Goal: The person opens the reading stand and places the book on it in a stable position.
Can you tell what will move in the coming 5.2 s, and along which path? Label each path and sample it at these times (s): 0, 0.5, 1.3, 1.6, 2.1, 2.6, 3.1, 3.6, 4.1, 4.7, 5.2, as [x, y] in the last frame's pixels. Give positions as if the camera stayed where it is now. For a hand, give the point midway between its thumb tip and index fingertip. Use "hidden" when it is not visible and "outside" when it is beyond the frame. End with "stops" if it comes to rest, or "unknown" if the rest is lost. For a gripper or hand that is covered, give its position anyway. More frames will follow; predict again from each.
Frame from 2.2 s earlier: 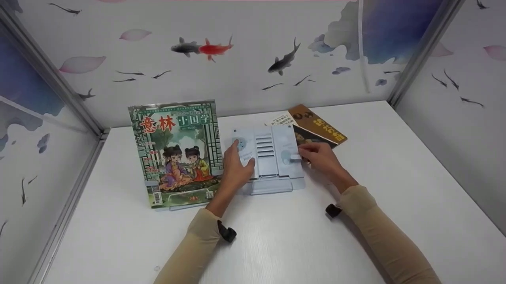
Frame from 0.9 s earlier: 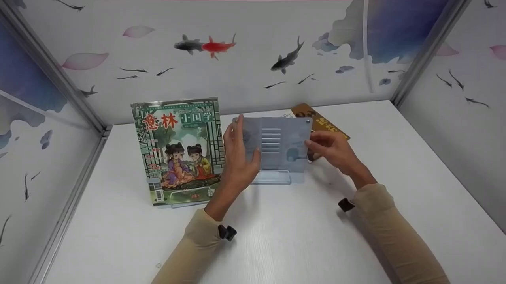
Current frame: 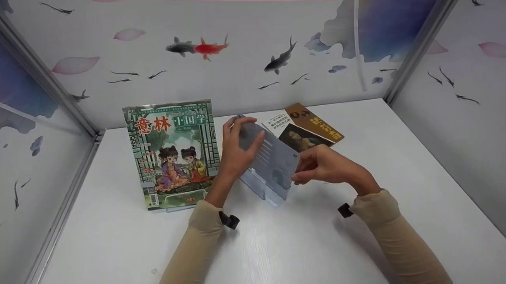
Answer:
light blue reading stand: [265, 160] [260, 164] [255, 167] [255, 167] [255, 167] [265, 164] [276, 163] [275, 163] [274, 163] [273, 163] [276, 157]
left hand: [264, 128] [264, 126] [256, 128] [257, 128] [258, 128] [275, 127] [291, 131] [287, 129] [273, 134] [265, 138] [258, 140]
right hand: [295, 176] [277, 189] [286, 181] [286, 181] [291, 178] [290, 176] [286, 175] [283, 174] [282, 182] [282, 177] [291, 170]

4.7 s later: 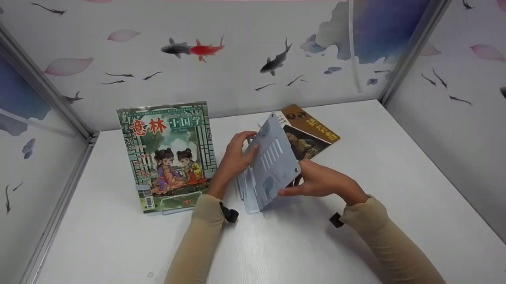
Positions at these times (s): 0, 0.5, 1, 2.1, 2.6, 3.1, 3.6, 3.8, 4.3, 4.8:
light blue reading stand: [270, 164] [272, 158] [272, 154] [266, 151] [257, 144] stops
left hand: [261, 140] [255, 142] [249, 144] [245, 164] [241, 160] [242, 155] [280, 158] [297, 159] [313, 165] [310, 169]
right hand: [279, 179] [287, 172] [299, 167] [299, 147] [292, 142] [293, 141] [327, 139] [327, 140] [335, 145] [336, 142]

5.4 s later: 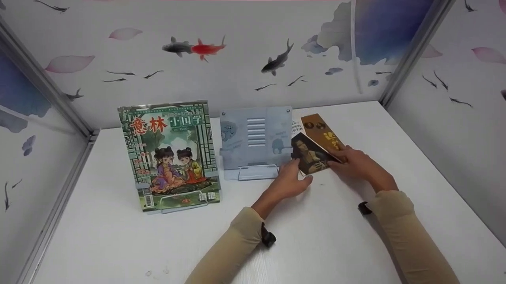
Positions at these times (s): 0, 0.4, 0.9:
brown book with portrait cover: [310, 145] [319, 155] hidden
right hand: [331, 157] [342, 172] unknown

